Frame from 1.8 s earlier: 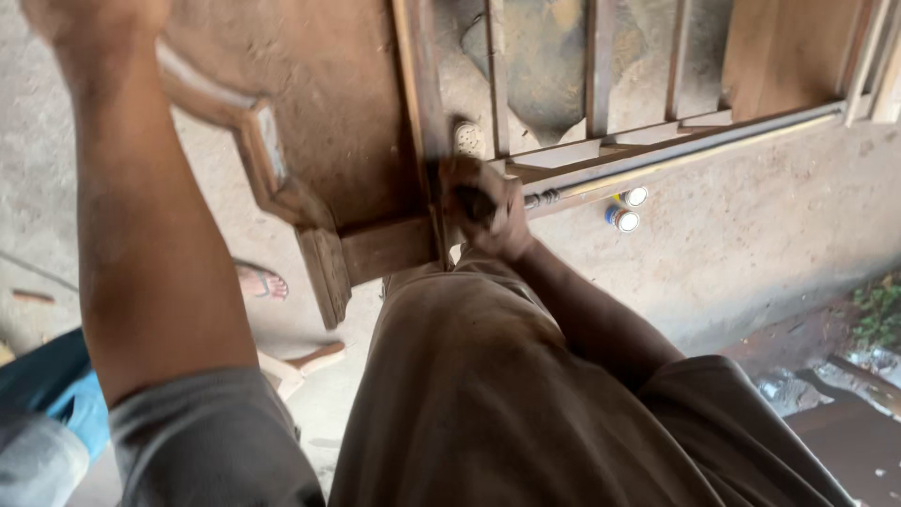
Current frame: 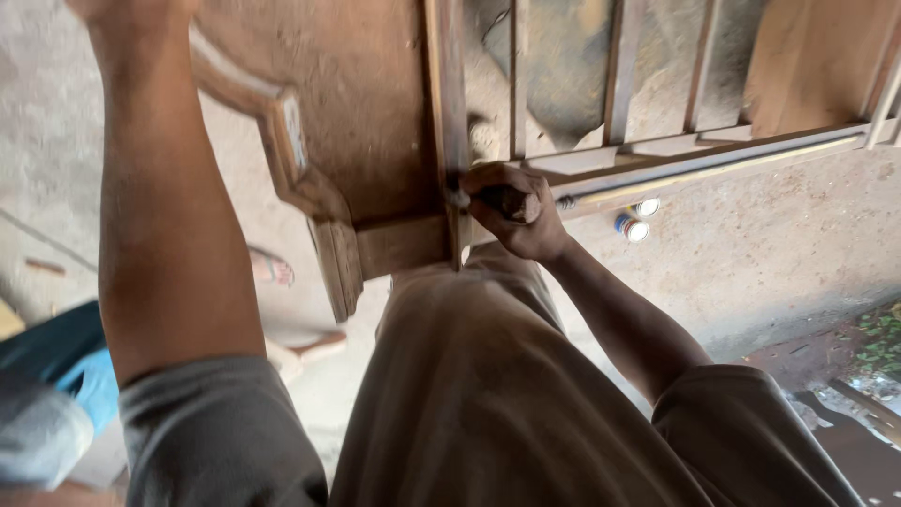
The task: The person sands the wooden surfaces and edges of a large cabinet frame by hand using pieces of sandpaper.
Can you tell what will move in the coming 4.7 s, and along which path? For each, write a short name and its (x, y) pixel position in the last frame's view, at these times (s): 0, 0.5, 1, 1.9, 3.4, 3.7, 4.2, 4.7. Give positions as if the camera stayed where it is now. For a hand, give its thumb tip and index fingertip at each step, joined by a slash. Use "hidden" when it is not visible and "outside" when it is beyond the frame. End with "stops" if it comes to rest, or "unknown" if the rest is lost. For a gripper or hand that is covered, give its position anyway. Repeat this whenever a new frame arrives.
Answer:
dark metal scraper blade: (493, 197) (490, 168) (559, 146) outside outside outside outside outside
right hand: (477, 207)/(471, 187) (476, 190)/(471, 171) (532, 156)/(534, 141) (651, 2)/outside outside outside outside outside

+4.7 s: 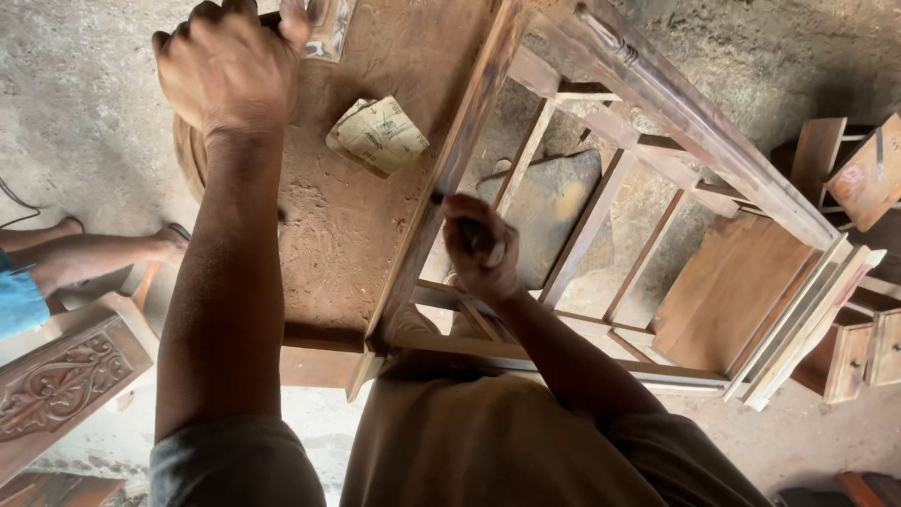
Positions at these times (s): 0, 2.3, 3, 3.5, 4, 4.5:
folded reddish sandpaper with pale backing: (377, 135) (377, 135) (327, 207) (387, 230) (469, 283) (454, 319)
dark metal scraper blade: (463, 221) (460, 321) (440, 50) (455, 99) stops
right hand: (456, 210)/(457, 197) (443, 313)/(446, 300) (435, 85)/(462, 57) (454, 113)/(457, 99) (498, 305)/(494, 292) (465, 364)/(465, 353)

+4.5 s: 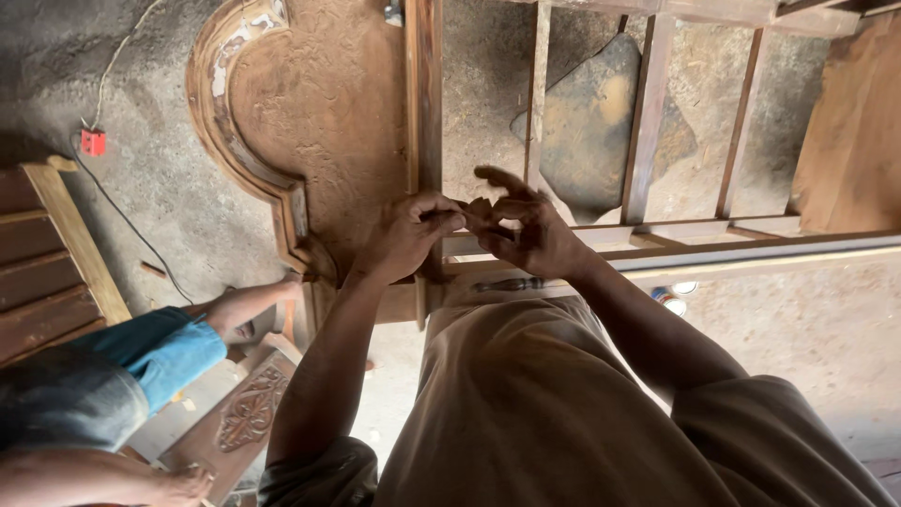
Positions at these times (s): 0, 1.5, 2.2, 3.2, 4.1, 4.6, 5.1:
folded reddish sandpaper with pale backing: (480, 217) (420, 233) (426, 224) (436, 159) (436, 122) (427, 197) (422, 239)
left hand: (461, 216)/(459, 216) (269, 19)/(234, 3) (268, 9)/(242, 1) (269, 20)/(234, 7) (266, 11)/outside (264, 17)/(225, 13) (267, 21)/(236, 14)
right hand: (482, 237)/(480, 227) (431, 214)/(428, 190) (429, 209)/(427, 183) (440, 180)/(440, 172) (434, 148)/(433, 136) (424, 183)/(424, 173) (426, 163)/(432, 162)

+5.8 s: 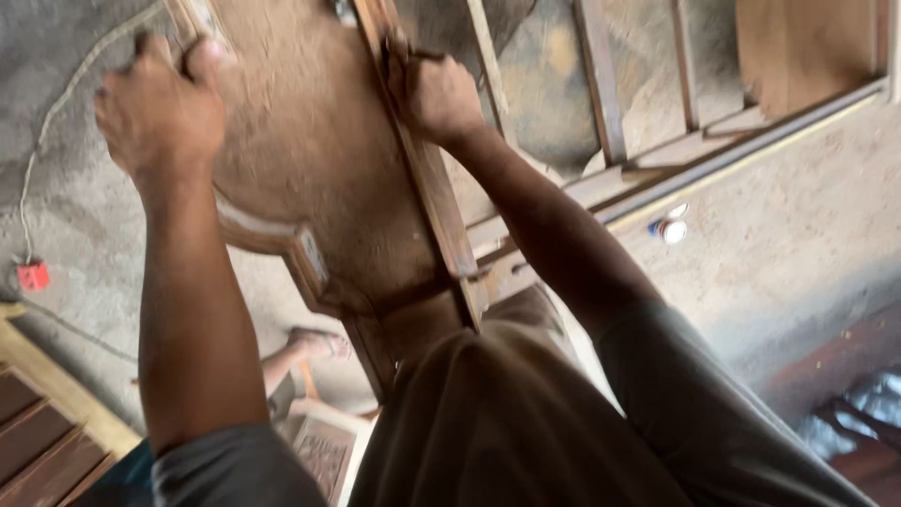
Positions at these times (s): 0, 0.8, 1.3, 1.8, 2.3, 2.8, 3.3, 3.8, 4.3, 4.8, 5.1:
folded reddish sandpaper with pale backing: (400, 73) (401, 103) (493, 157) (417, 92) (419, 43) (429, 150) (451, 194) (452, 209) (437, 135) (402, 51) (422, 66)
left hand: (212, 54)/(169, 69) (206, 43)/(165, 58) (219, 48)/(181, 73) (210, 51)/(165, 66) (206, 33)/(158, 41) (213, 39)/(169, 57) (219, 36)/(165, 40) (207, 43)/(161, 62) (203, 42)/(162, 62) (210, 44)/(170, 76) (206, 33)/(162, 65)
right hand: (408, 100)/(413, 108) (391, 98)/(383, 94) (493, 175)/(479, 150) (404, 119)/(399, 87) (409, 77)/(401, 51) (428, 144)/(415, 112) (441, 179)/(427, 159) (445, 197)/(430, 167) (431, 139)/(419, 101) (392, 51)/outside (412, 83)/(390, 47)

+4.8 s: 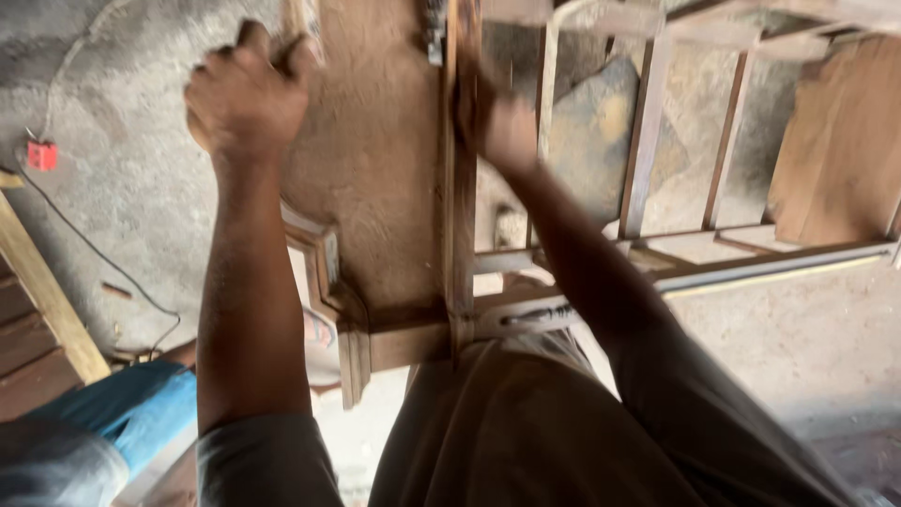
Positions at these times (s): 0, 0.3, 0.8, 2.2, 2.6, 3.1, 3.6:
folded reddish sandpaper with pale backing: (470, 101) (483, 128) (478, 69) (471, 80) (474, 44) (472, 147) (489, 82)
left hand: (304, 43)/(256, 55) (303, 32)/(253, 42) (298, 44)/(249, 49) (290, 29)/(243, 44) (287, 30)/(242, 39) (291, 31)/(241, 39) (290, 40)/(241, 43)
right hand: (461, 98)/(466, 52) (470, 138)/(463, 104) (470, 57)/(465, 18) (461, 53)/(462, 24) (466, 37)/(477, 22) (465, 130)/(460, 93) (480, 55)/(472, 28)

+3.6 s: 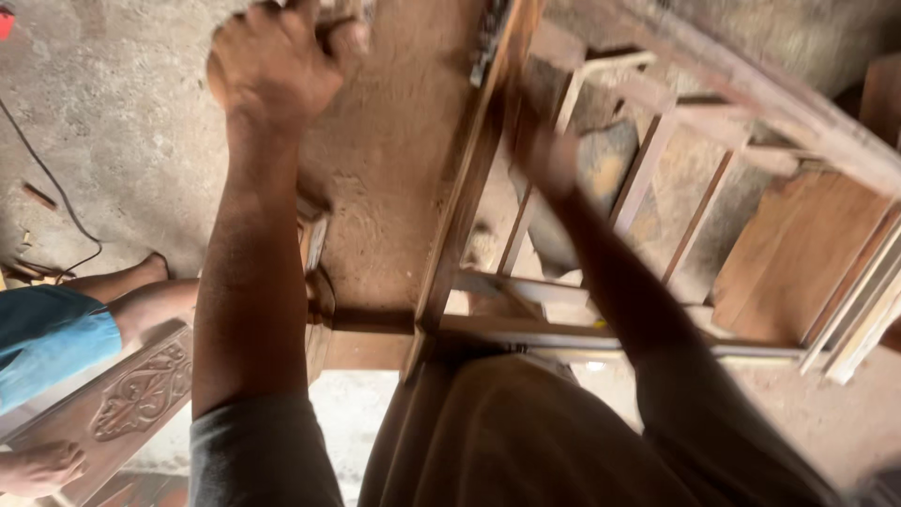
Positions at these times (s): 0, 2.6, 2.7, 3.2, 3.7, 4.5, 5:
folded reddish sandpaper with pale backing: (521, 124) (475, 226) (474, 244) (449, 297) (467, 262) (456, 295) (460, 329)
left hand: (345, 27)/(291, 13) (311, 31)/(268, 16) (312, 28)/(268, 11) (328, 34)/(305, 24) (348, 37)/(308, 22) (336, 33)/(293, 10) unknown
right hand: (520, 97)/(519, 69) (457, 245)/(463, 217) (453, 261)/(460, 234) (450, 277)/(447, 249) (462, 229)/(464, 196) (452, 279)/(455, 255) (463, 330)/(455, 312)

